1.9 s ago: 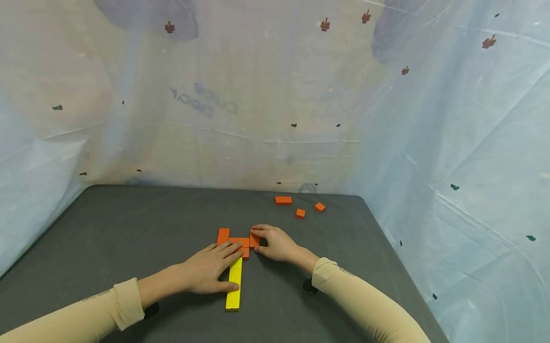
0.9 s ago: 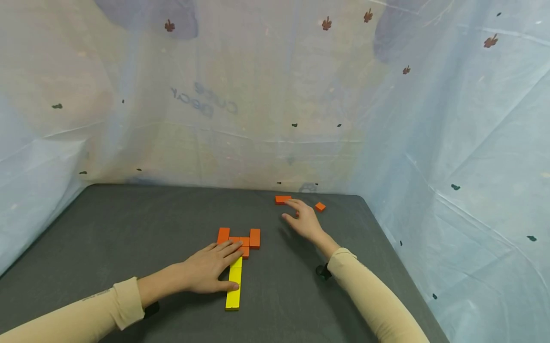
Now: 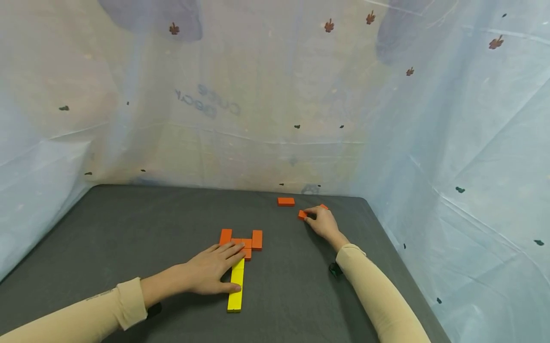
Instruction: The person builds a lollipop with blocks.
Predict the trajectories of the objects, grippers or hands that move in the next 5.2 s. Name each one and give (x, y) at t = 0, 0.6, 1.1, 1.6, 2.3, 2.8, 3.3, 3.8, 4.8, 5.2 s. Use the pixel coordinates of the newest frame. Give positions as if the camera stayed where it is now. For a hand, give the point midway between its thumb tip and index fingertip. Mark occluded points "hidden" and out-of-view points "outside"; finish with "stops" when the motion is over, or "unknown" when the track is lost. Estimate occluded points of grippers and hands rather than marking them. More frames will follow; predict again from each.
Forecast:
small orange square block: (302, 214) (292, 214) (266, 216) (245, 227) (237, 233) stops
right hand: (301, 215) (290, 215) (264, 218) (243, 228) (235, 234) (235, 234) (236, 233) (261, 217) (320, 205) (321, 209)

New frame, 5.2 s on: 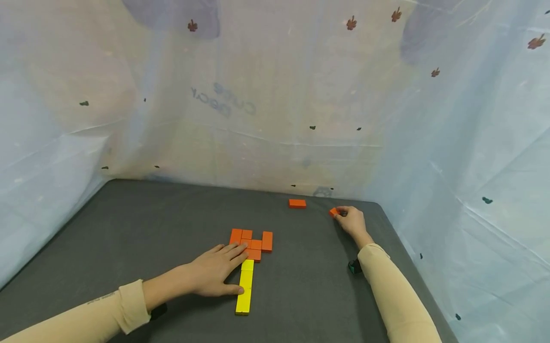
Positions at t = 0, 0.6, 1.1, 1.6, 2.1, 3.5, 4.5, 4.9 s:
small orange square block: (334, 212) (332, 211) (317, 207) (296, 208) (275, 218) (257, 235) stops
right hand: (334, 212) (331, 211) (315, 208) (294, 210) (272, 219) (254, 236) (269, 217) (297, 197)

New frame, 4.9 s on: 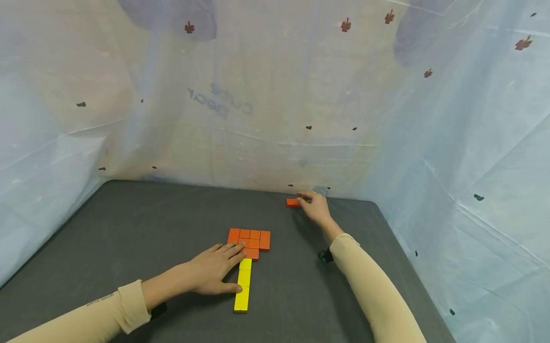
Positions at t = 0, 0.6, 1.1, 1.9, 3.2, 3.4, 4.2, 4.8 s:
orange rectangular block: (294, 202) (294, 202) (294, 202) (291, 205) (260, 214) (256, 218) (251, 226) (251, 226)
right hand: (294, 196) (296, 194) (294, 201) (292, 207) (261, 216) (256, 220) (251, 227) (252, 222)

